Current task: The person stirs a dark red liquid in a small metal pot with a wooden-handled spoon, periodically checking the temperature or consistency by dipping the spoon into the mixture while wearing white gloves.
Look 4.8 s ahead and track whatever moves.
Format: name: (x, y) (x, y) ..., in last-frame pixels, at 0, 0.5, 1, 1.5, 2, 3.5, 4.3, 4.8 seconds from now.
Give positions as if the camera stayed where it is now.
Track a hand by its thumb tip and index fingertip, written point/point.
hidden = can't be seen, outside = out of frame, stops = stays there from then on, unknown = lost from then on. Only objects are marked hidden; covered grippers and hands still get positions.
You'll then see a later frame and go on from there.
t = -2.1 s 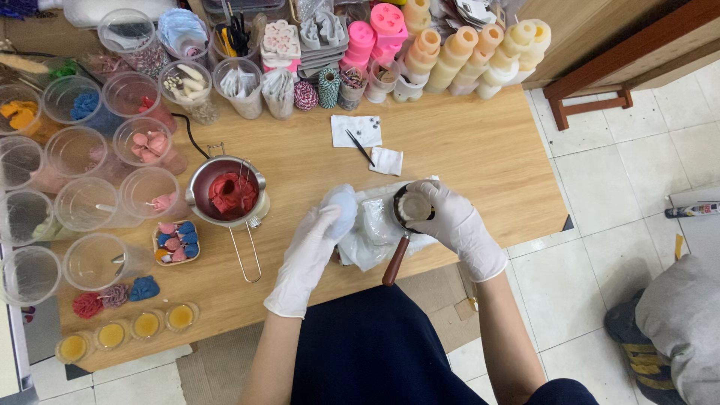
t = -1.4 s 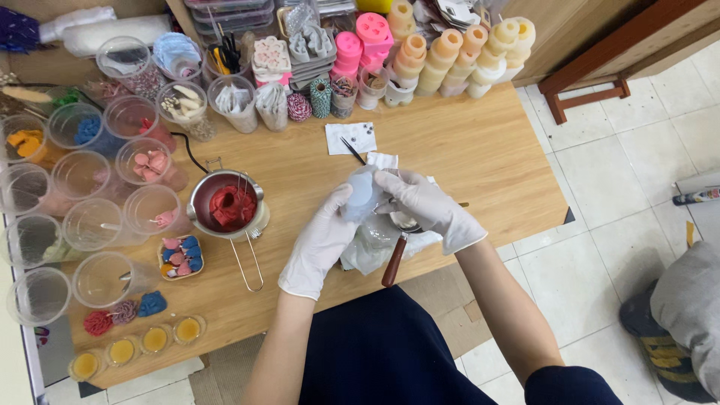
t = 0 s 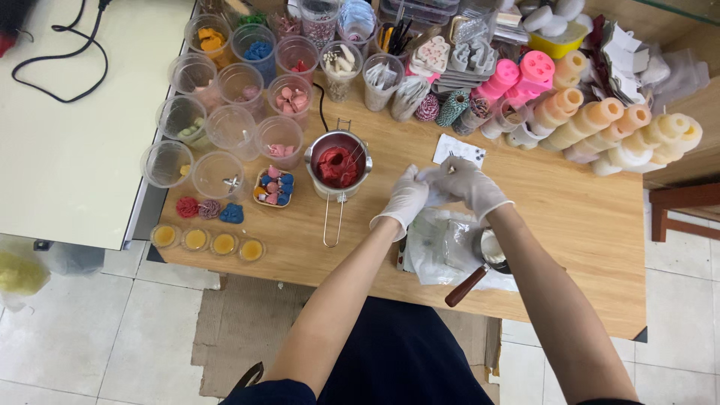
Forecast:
translucent pale blue silicone mold: (433, 185) (426, 168) (455, 174) (536, 92) (503, 70) (511, 64) stops
left hand: (424, 178)/(418, 167) (424, 161)/(414, 155) (454, 152)/(452, 159) (482, 202)/(473, 191) (457, 240)/(453, 220) (341, 290)/(345, 282) (255, 229)/(239, 220) (249, 218)/(242, 213)
right hand: (435, 184)/(439, 177) (423, 177)/(425, 151) (457, 197)/(463, 162) (519, 105)/(542, 82) (505, 82)/(508, 53) (357, 208)/(360, 206) (398, 231)/(402, 224) (539, 239)/(549, 245)

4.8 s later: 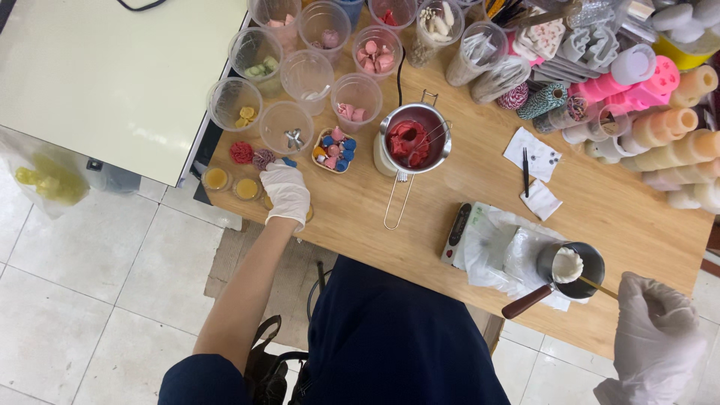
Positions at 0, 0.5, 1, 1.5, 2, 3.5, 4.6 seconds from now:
long gold spoon: (600, 288) (600, 288) (600, 288) (600, 288) (600, 288) (668, 301) (637, 298)
left hand: (292, 179)/(286, 172) (294, 189)/(286, 181) (302, 185)/(293, 176) (311, 195)/(301, 187) (348, 193)/(340, 194) (579, 259)/(575, 251) (566, 265)/(560, 257)
right hand: (627, 284)/(633, 291) (627, 286)/(634, 288) (604, 280)/(611, 270) (574, 278)/(583, 271) (643, 281)/(651, 287) (681, 319)/(677, 308) (638, 302)/(643, 297)

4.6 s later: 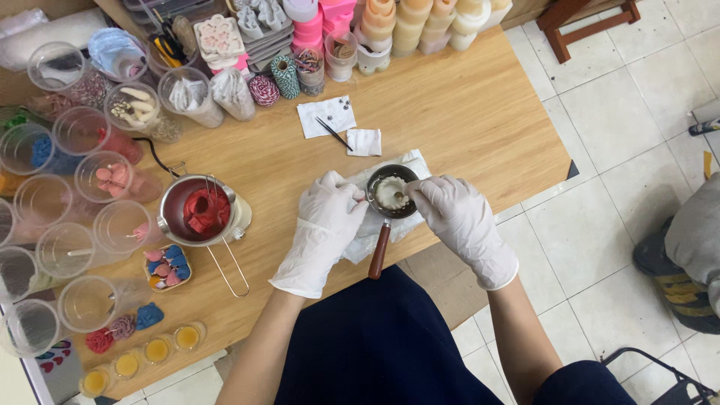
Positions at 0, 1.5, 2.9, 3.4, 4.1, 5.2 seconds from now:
left hand: (365, 205)/(358, 201) (356, 220)/(348, 214) (352, 230)/(344, 218) (346, 235)/(335, 223) (344, 239)/(336, 226) (344, 244)/(333, 227)
right hand: (413, 195)/(412, 189) (420, 190)/(419, 184) (415, 182)/(416, 179) (422, 173)/(421, 170) (420, 175)/(418, 170) (423, 180)/(418, 176)

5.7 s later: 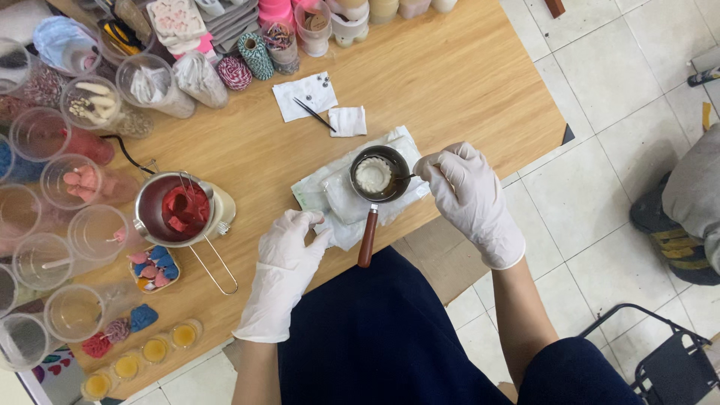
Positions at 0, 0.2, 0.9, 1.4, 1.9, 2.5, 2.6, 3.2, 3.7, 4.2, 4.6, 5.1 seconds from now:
long gold spoon: (412, 175) (410, 177) (407, 179) (402, 185) (404, 182) (403, 182) (402, 183) (424, 168) (406, 192) (396, 196) (399, 195) (403, 191)
right hand: (428, 168)/(424, 172) (427, 178)/(422, 177) (423, 181)/(417, 181) (422, 188)/(415, 185) (435, 171)/(422, 175) (426, 178)/(417, 177) (429, 178)/(419, 179) (462, 165)/(448, 165) (422, 202)/(415, 199) (411, 206)/(405, 201) (420, 202)/(412, 199) (434, 185)/(423, 187)

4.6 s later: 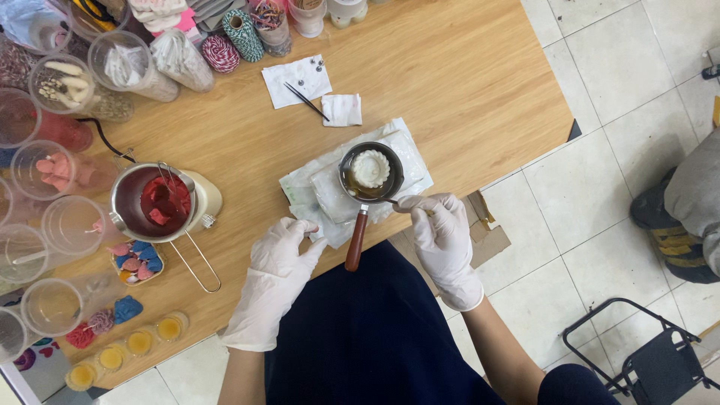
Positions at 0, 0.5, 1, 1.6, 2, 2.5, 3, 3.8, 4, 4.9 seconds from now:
long gold spoon: (391, 201) (396, 194) (415, 177) (394, 198) (396, 187) (395, 185) (380, 204) (395, 191) (401, 186) (394, 200)
right hand: (412, 209)/(404, 206) (429, 190)/(417, 190) (438, 193)/(434, 188) (410, 212)/(402, 205) (414, 200)/(408, 199) (410, 196)/(404, 193) (390, 213)/(385, 206) (427, 194)/(416, 191) (437, 188)/(424, 186) (415, 210)/(410, 206)

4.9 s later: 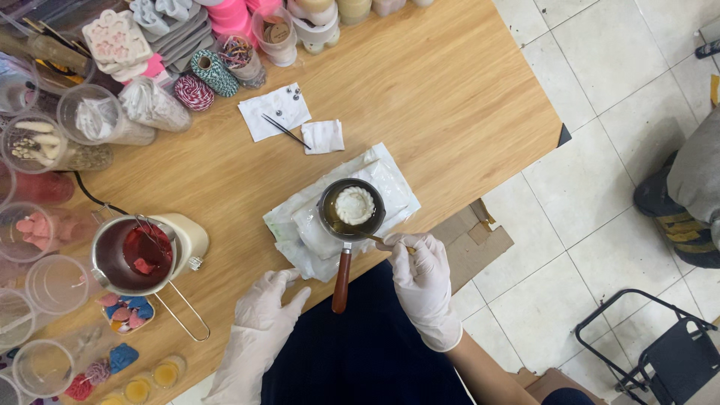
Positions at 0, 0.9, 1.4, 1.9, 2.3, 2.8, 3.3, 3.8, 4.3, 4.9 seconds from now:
long gold spoon: (375, 239) (375, 233) (372, 233) (375, 240) (376, 227) (368, 225) (375, 220) (371, 222) (368, 210) (367, 205)
right hand: (397, 246)/(391, 243) (405, 238)/(398, 232) (400, 240)/(396, 239) (392, 249)/(387, 245) (395, 245)/(390, 239) (388, 234)/(386, 232) (394, 226)/(389, 223) (383, 228)/(377, 224) (385, 213)/(380, 210) (382, 209)/(378, 206)

